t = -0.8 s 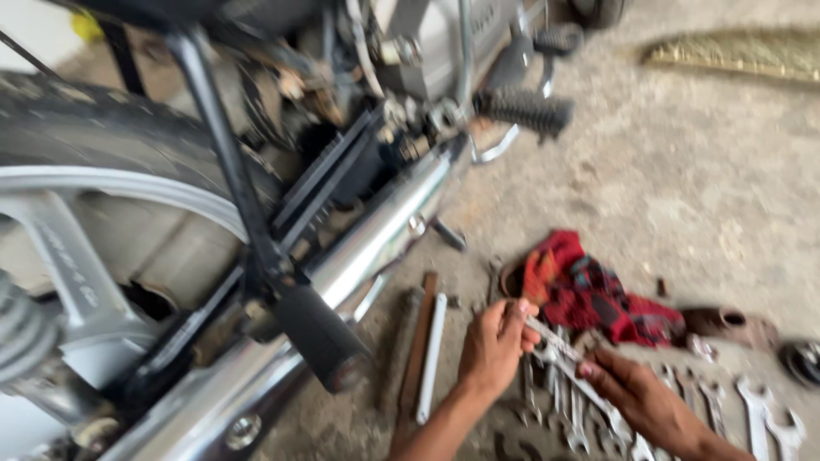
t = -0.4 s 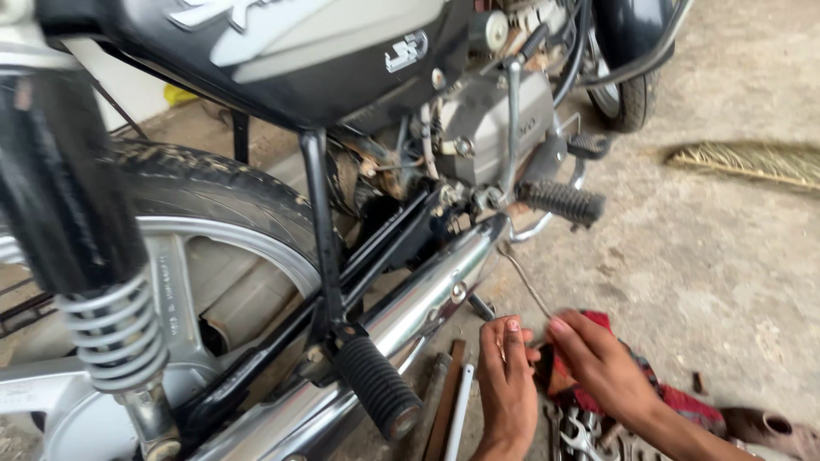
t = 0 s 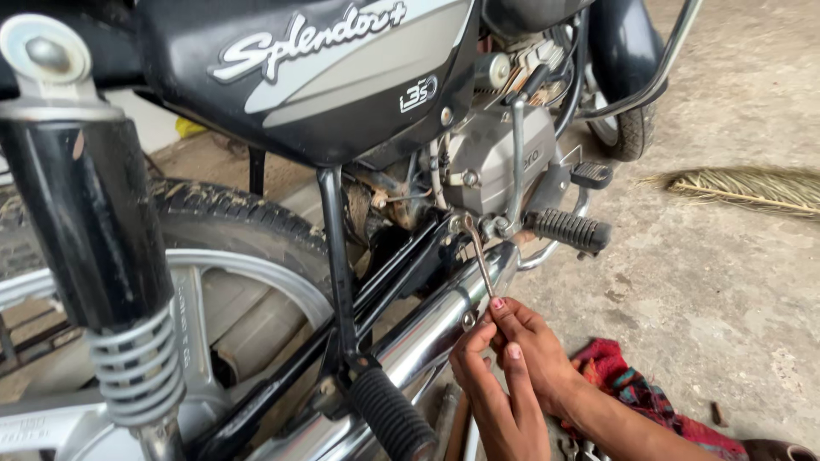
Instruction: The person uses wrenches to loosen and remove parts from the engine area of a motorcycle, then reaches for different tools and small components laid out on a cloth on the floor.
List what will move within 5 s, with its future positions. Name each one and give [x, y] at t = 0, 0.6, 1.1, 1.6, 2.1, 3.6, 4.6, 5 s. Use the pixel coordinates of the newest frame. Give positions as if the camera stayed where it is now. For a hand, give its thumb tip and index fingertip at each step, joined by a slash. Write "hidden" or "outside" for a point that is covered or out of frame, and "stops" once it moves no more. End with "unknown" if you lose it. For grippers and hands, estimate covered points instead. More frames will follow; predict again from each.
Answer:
offset steel ring spanner: [484, 270] [496, 267] [473, 266] [479, 268] outside hidden hidden hidden
long steel ring spanner: [536, 384] [536, 384] [536, 384] [536, 384] [536, 384] [503, 320] [421, 277] [422, 269]
left hand: [511, 346]/[496, 327] [510, 316]/[479, 291] [512, 314]/[474, 280] [525, 312]/[494, 274] outside [516, 380]/[489, 357] [397, 300]/[386, 301] [390, 286]/[384, 283]
right hand: [498, 299]/[488, 317] [514, 300]/[497, 313] [482, 304]/[460, 312] [497, 306]/[485, 316] outside [514, 367]/[493, 311] [413, 299]/[409, 273] [406, 289]/[411, 275]

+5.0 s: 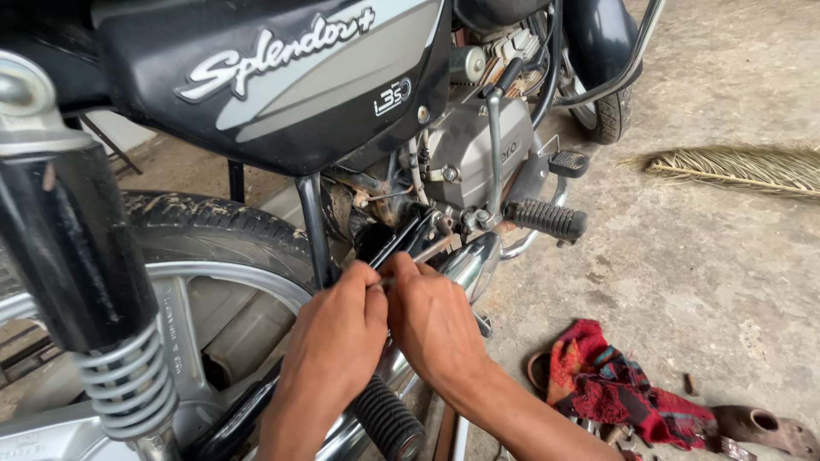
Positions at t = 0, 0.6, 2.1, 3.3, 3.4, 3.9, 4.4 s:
long steel ring spanner: [405, 266] [404, 263] [416, 256] [599, 450] hidden hidden hidden
red patterned rag: [612, 388] [612, 388] [612, 388] [589, 362] [585, 361] [646, 284] [515, 233]
left hand: [374, 286]/[369, 282] [374, 275]/[369, 263] [401, 271]/[401, 272] [580, 447]/[586, 440] [587, 437]/[593, 426] [558, 310]/[552, 282] [546, 270]/[540, 240]
right hand: [390, 288]/[394, 274] [399, 276]/[402, 254] [451, 245]/[448, 210] [637, 393]/[627, 383] [631, 397]/[621, 372] [667, 257]/[658, 259] [484, 270]/[480, 247]

